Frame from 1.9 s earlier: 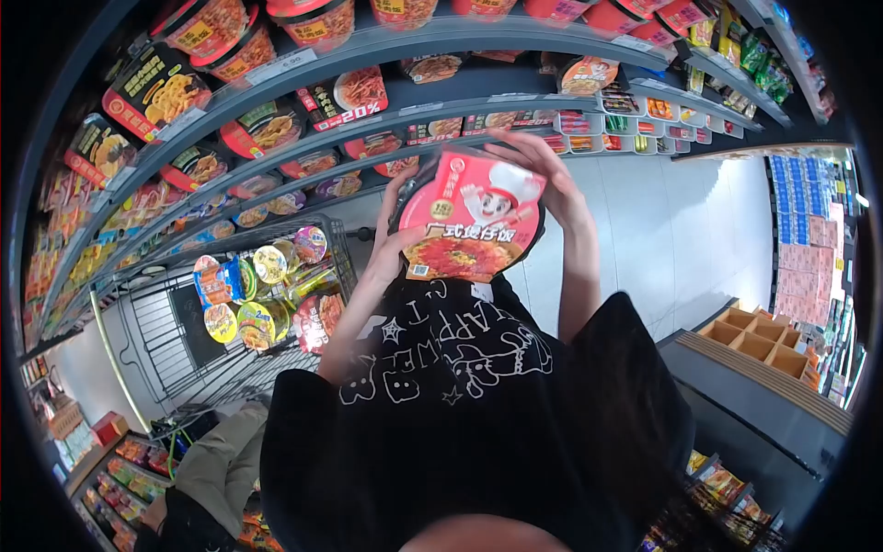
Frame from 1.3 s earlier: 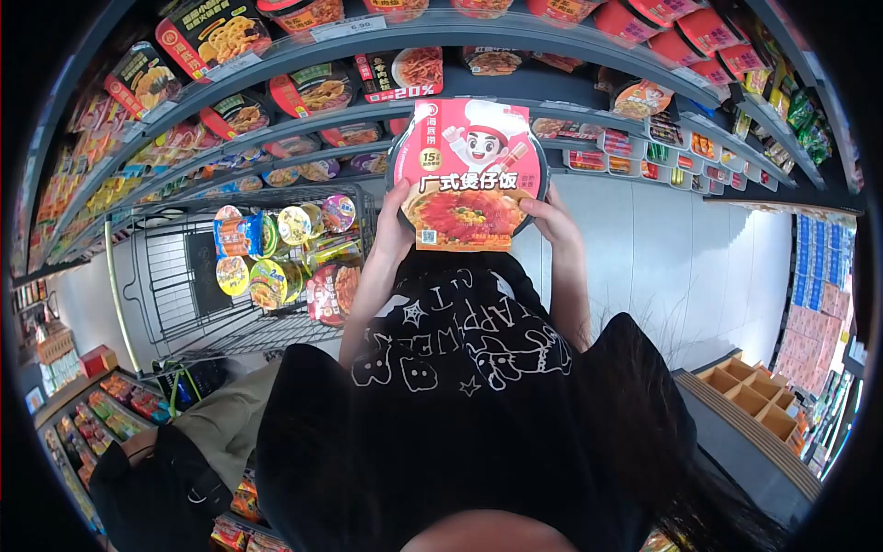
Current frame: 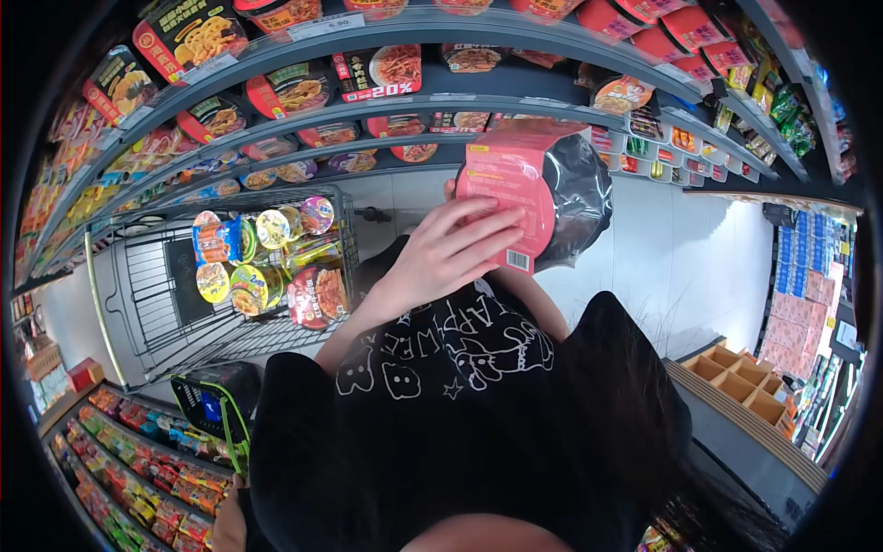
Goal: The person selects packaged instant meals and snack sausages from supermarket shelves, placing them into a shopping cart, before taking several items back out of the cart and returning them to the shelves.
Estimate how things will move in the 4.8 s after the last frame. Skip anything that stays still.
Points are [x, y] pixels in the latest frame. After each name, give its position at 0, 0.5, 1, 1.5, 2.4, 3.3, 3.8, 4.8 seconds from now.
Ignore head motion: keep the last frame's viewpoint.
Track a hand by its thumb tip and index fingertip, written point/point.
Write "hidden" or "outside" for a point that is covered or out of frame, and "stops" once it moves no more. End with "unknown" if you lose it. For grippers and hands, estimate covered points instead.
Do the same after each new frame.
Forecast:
pink self-heating rice bowl: [531, 197] [535, 199] [536, 192] [472, 179] [322, 309] stops
left hand: [490, 265]/[512, 227] [512, 276]/[534, 245] [501, 257]/[537, 237] [400, 241]/[373, 179] [313, 327]/[312, 333] [354, 243]/[349, 228] [365, 243]/[362, 227] [353, 243]/[358, 229]

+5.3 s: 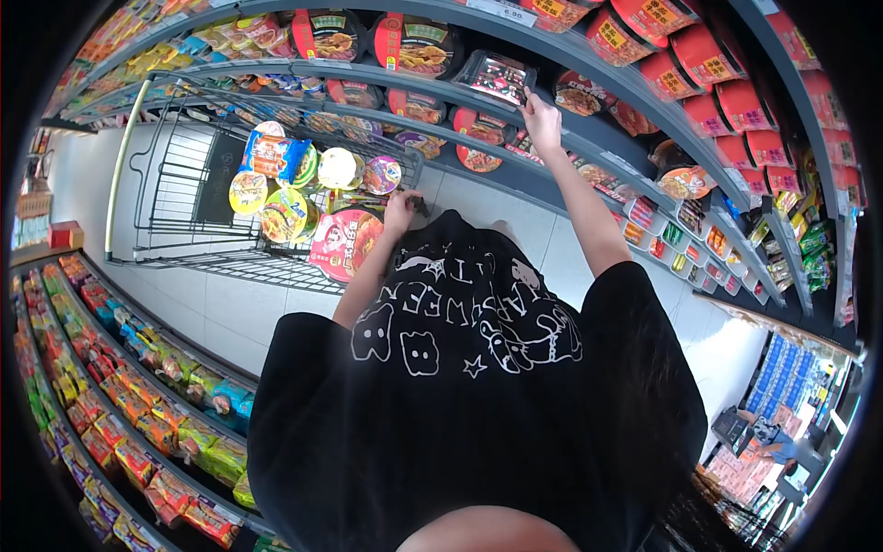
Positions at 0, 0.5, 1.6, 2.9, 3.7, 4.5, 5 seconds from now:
wire shopping cart: [269, 186] [263, 193] [252, 194] [266, 190] [268, 185] [282, 187] [302, 192]
left hand: [408, 206]/[418, 195] [408, 209]/[418, 198] [418, 218]/[419, 204] [408, 209]/[416, 194] [409, 199]/[402, 190] [427, 215]/[405, 200] [471, 219]/[422, 204]
right hand: [521, 108]/[527, 99] [530, 85]/[528, 47] [425, 76]/[426, 41] [534, 162]/[542, 130] [611, 185]/[621, 158] [691, 177]/[698, 170] [695, 185]/[705, 168]

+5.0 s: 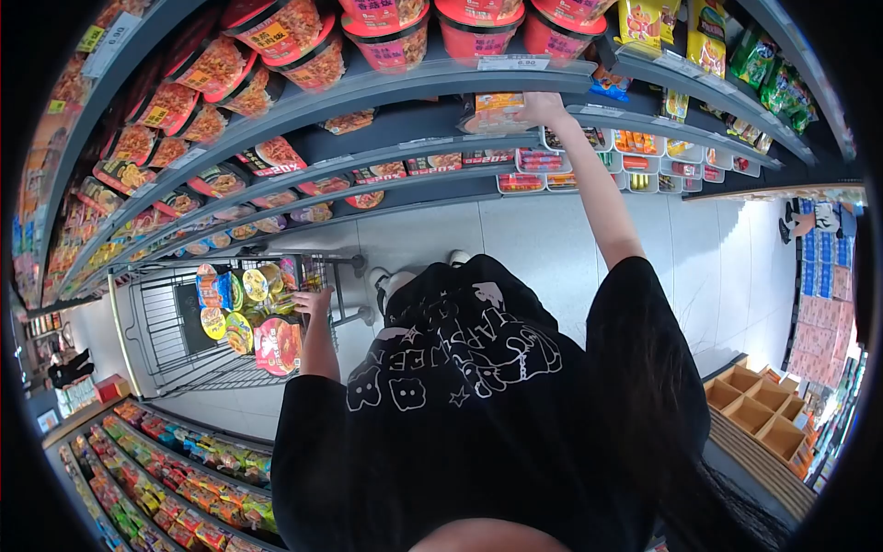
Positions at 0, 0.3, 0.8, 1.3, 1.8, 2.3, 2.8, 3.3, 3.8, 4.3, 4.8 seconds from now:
pink self-heating rice bowl: [277, 346] [277, 346] [277, 346] [277, 346] [277, 346] [277, 346] [277, 346] [277, 346] [277, 346] [292, 336] [310, 324]
orange self-heating rice bowl: [497, 113] [491, 127] [440, 216] [455, 212] [456, 211] [451, 205] [496, 221] [483, 229] [444, 248] [281, 338] [240, 382]
left hand: [333, 285]/[293, 294] [343, 276]/[314, 272] [397, 228]/[403, 214] [398, 227]/[411, 217] [396, 227]/[410, 216] [451, 253]/[394, 204] [490, 293]/[512, 275] [477, 302]/[498, 286] [389, 334]/[352, 291] [258, 389]/[263, 364] [232, 407]/[236, 398]
right hand: [516, 117]/[521, 85] [512, 142]/[507, 104] [481, 193]/[477, 162] [502, 188]/[484, 184] [508, 190]/[492, 180] [499, 185]/[481, 173] [457, 213]/[439, 228] [433, 230]/[431, 245] [448, 225]/[438, 232] [285, 337]/[288, 324] [265, 325]/[261, 291]

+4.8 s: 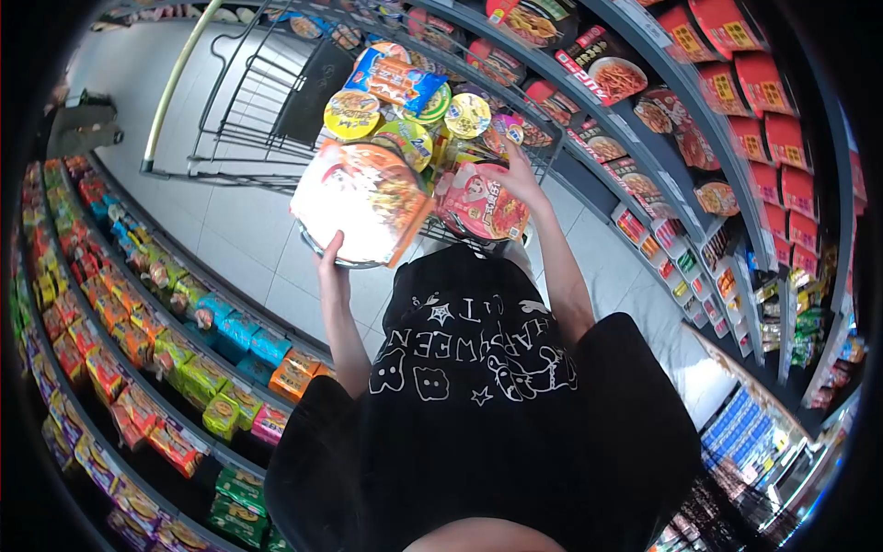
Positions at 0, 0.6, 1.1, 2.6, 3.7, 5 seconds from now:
pink self-heating rice bowl: [483, 201] [507, 171] [505, 151] [742, 401] stops
orange self-heating rice bowl: [362, 203] [374, 175] [379, 182] [736, 416] stops
wire shopping cart: [352, 124] [352, 124] [352, 124] [370, 116] [513, 253] [643, 415]
left hand: [334, 234]/[328, 220] [355, 197]/[346, 196] [363, 202]/[351, 200] [444, 227]/[445, 213] [489, 304]/[504, 292] [597, 378]/[628, 373]
right hand: [481, 171]/[505, 135] [519, 153]/[535, 138] [528, 142]/[523, 128] [503, 230]/[516, 217] [584, 323]/[591, 315] [572, 382]/[596, 378]

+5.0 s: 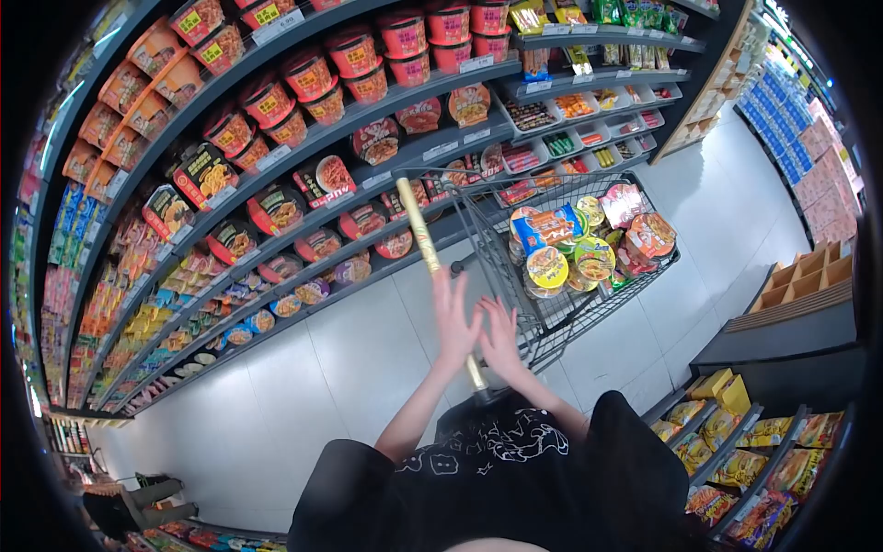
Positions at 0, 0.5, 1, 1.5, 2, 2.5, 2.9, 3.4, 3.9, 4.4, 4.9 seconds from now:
wire shopping cart: [559, 259] [615, 208] [663, 162] [687, 134] [697, 112] [708, 113] [720, 113] [723, 102] stops
left hand: [473, 301]/[462, 272] [602, 285]/[598, 271] [670, 219]/[663, 222] [679, 167]/[678, 165] [701, 147]/[702, 146] [714, 149]/[713, 148] [723, 149]/[718, 144] [721, 139]/[721, 138] stops
right hand: [483, 326]/[488, 301] [591, 320]/[602, 297] [633, 239]/[639, 236] [666, 189]/[670, 185] [689, 172]/[694, 175] [714, 152]/[711, 154] [723, 139]/[709, 125] [699, 110]/[692, 103] stops

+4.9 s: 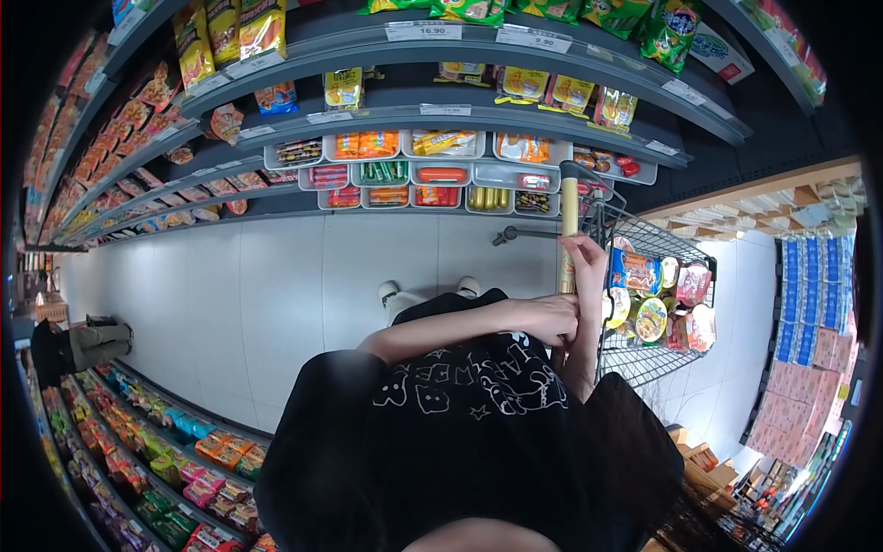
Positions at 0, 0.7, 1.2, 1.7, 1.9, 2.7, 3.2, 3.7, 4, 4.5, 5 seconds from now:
wire shopping cart: [637, 297] [631, 290] [628, 282] stops
yellow snack sausage pack: [521, 86] [521, 86] [521, 86] [545, 72] [529, 83] [510, 206] [516, 201] [512, 203] [512, 206] [442, 236] [437, 239]
left hand: [562, 350]/[566, 347] [565, 312]/[570, 313] [534, 76]/[518, 61] [519, 62]/[509, 55] [488, 87]/[493, 87] [476, 234]/[475, 213] [474, 225]/[475, 201] [476, 217]/[477, 204] [480, 229]/[477, 204] [433, 238]/[474, 224] [419, 225]/[480, 242]
right hand: [568, 243]/[564, 243] [558, 242]/[559, 238] [547, 222]/[546, 216] [542, 214]/[542, 209] [562, 214]/[570, 196] [499, 236]/[511, 206] [502, 229]/[510, 199] [511, 219]/[511, 196] [513, 230]/[519, 201] [456, 286]/[446, 265] [496, 255]/[483, 241]

